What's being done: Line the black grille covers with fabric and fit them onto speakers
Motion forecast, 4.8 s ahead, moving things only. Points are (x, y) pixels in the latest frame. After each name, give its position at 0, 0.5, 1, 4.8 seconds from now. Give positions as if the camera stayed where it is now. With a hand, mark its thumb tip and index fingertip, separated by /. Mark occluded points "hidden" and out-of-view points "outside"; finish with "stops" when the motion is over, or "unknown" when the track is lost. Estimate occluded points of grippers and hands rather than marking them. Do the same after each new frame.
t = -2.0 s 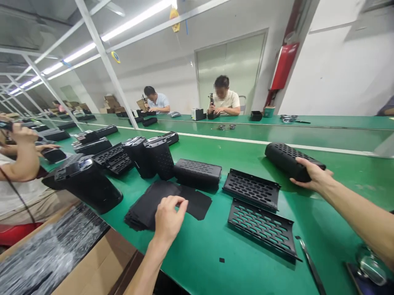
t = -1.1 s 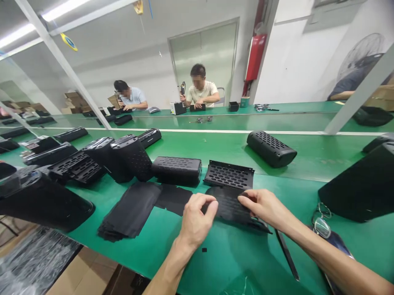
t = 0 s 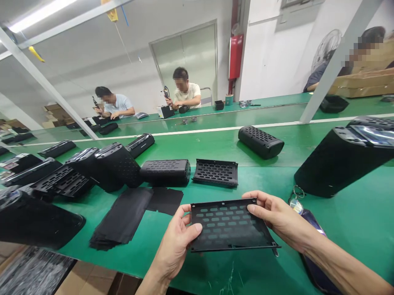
black speaker body: (342, 160) (342, 160) (342, 160) (200, 243)
black slotted grille cover: (229, 225) (235, 238) (239, 238) (197, 240)
black fabric sheet: (229, 227) (235, 240) (239, 240) hidden
left hand: (204, 220)/(198, 208) (200, 218)/(197, 216) (204, 220)/(203, 217) (212, 276)/(221, 216)
right hand: (246, 203)/(242, 199) (256, 213)/(250, 209) (260, 211)/(253, 210) (234, 252)/(209, 193)

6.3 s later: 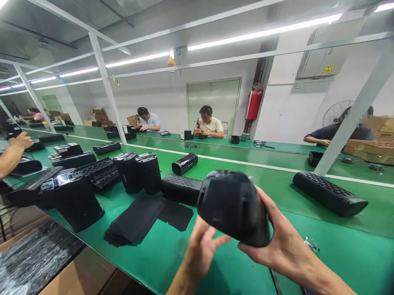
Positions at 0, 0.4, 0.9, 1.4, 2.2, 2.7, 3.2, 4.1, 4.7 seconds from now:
black speaker body: hidden (240, 227) (243, 231) (249, 236) (255, 234) (273, 181) (304, 190) stops
black slotted grille cover: hidden hidden (242, 254) (248, 245) (255, 239) (274, 175) (310, 186) stops
black slotted grille cover: (226, 197) (226, 197) (226, 197) (226, 197) (226, 197) (226, 197) (226, 197) (226, 197) (222, 255)
black fabric sheet: (176, 215) (176, 215) (176, 215) (176, 215) (176, 215) (182, 213) (182, 212) (205, 233) (219, 252)
left hand: (205, 226)/(211, 201) (218, 249)/(200, 202) (210, 228)/(201, 203) (208, 223)/(206, 211) (231, 239)/(213, 204) (183, 208)/(182, 215) (182, 215)/(183, 219) (218, 238)/(217, 248) (192, 230)/(194, 229)

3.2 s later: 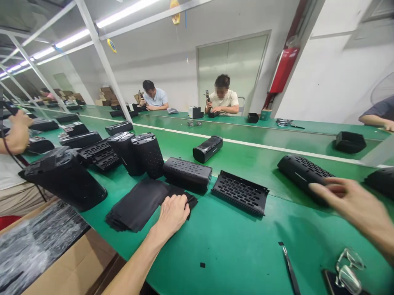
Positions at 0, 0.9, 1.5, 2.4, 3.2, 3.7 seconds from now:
black slotted grille cover: (240, 193) (240, 193) (231, 259) outside outside outside
black fabric sheet: (185, 201) (210, 237) (227, 257) outside outside outside
left hand: (185, 204)/(186, 209) (227, 246)/(224, 256) (195, 227)/(197, 224) (225, 265)/(220, 254) (229, 280)/(229, 270) (217, 280)/(221, 263)
right hand: (309, 178)/(317, 178) (256, 243)/(252, 225) (255, 240)/(256, 236) (275, 267)/(269, 247) (307, 293)/(293, 273) outside/(293, 283)

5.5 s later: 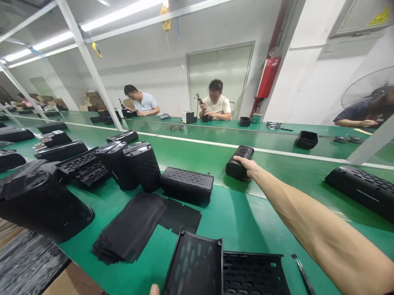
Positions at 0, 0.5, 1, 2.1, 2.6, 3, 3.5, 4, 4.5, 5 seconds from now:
black speaker body: (239, 162) (355, 177) hidden hidden hidden hidden hidden hidden hidden hidden
black slotted grille cover: hidden hidden outside (263, 245) hidden hidden hidden hidden outside outside
right hand: (237, 158)/(239, 162) (363, 167)/(297, 169) outside/(290, 217) outside/(339, 282) unknown

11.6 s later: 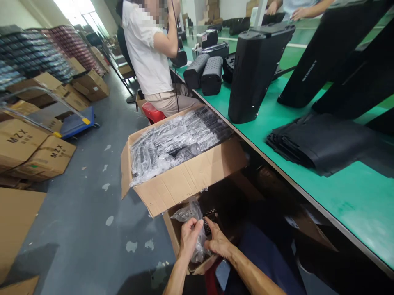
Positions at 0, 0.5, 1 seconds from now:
clear plastic bag: (193, 225) (194, 217) (204, 230)
bundle of black grille covers: (211, 224) (208, 217) (194, 214)
left hand: (200, 215)/(196, 226) (204, 220)/(196, 228) (198, 226)/(195, 235)
right hand: (202, 225)/(203, 216) (207, 214)/(209, 208) (203, 213)/(204, 211)

